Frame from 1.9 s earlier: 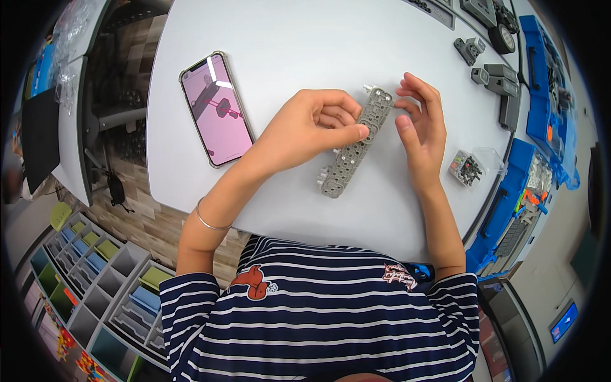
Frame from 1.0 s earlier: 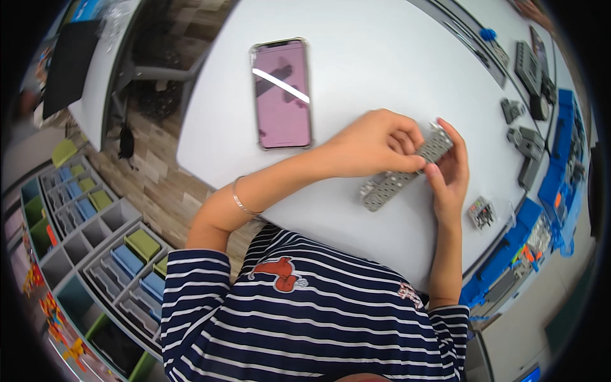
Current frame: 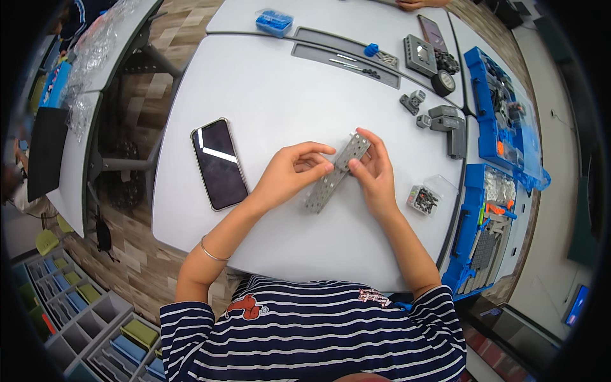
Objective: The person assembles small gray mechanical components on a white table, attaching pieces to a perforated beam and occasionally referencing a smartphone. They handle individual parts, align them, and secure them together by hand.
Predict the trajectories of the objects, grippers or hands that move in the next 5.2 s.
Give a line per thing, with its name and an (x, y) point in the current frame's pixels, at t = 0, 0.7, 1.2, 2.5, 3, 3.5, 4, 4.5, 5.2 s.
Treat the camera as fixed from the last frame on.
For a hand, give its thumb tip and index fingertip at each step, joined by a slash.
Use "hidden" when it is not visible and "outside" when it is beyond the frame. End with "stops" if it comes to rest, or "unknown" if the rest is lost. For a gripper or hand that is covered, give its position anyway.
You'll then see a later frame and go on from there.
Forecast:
gray perforated beam assembly: (337, 173) (338, 130) (334, 129) (323, 123) (321, 123) (324, 121) (327, 121) (326, 126) (337, 123)
left hand: (332, 170)/(333, 155) (300, 143)/(313, 120) (296, 139)/(308, 116) (234, 182)/(216, 161) (248, 183)/(200, 158) (254, 197)/(227, 170) (252, 197)/(228, 171) (256, 173)/(226, 133) (306, 140)/(313, 115)
right hand: (350, 162)/(358, 131) (365, 126)/(378, 120) (361, 130)/(373, 119) (352, 134)/(362, 116) (351, 134)/(361, 117) (355, 134)/(364, 117) (357, 135)/(366, 117) (358, 134)/(365, 116) (370, 129)/(376, 109)

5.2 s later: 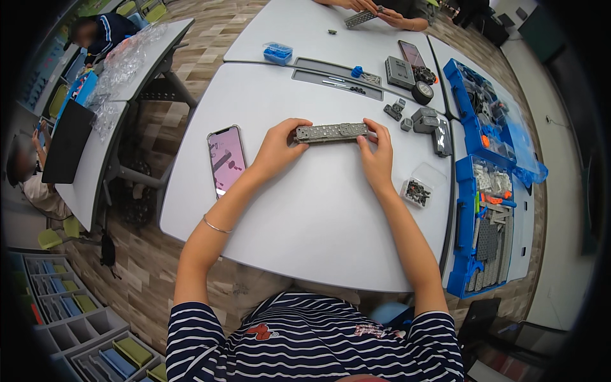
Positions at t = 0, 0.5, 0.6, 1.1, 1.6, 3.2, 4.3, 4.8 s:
gray perforated beam assembly: (331, 133) (322, 121) (310, 107) (327, 36) (322, 37) (323, 37) (366, 6) (366, 6)
left hand: (305, 147)/(310, 126) (310, 138)/(312, 116) (310, 125)/(310, 101) (359, 36)/(360, 33) (354, 39)/(354, 36) (336, 59)/(334, 46) (339, 75)/(337, 73) (341, 76)/(339, 75)
right hand: (360, 137)/(364, 119) (364, 132)/(372, 113) (363, 131)/(371, 114) (356, 131)/(359, 121) (351, 132)/(353, 123) (350, 135)/(351, 127) (350, 140)/(348, 138) (346, 144)/(342, 144)

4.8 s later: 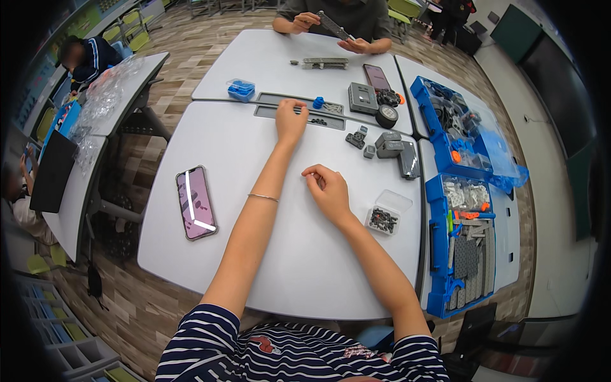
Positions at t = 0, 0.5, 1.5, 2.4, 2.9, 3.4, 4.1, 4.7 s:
left hand: (304, 108)/(303, 107) (310, 108)/(309, 106) (312, 107)/(311, 107) (312, 106)/(312, 110) (313, 109)/(307, 113) (292, 108)/(293, 109) (300, 120)/(299, 122) (297, 120)/(299, 121)
right hand: (309, 177)/(305, 177) (313, 176)/(309, 175) (316, 173)/(313, 174) (293, 198)/(292, 190) (293, 202)/(293, 195) (293, 159)/(292, 158) stops

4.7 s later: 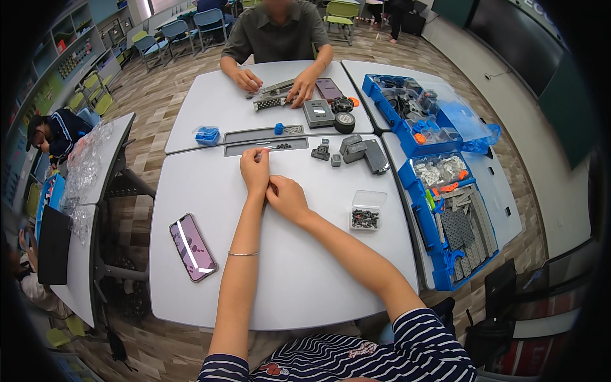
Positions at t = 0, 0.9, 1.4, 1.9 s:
right hand: (269, 188)/(269, 188) outside unknown

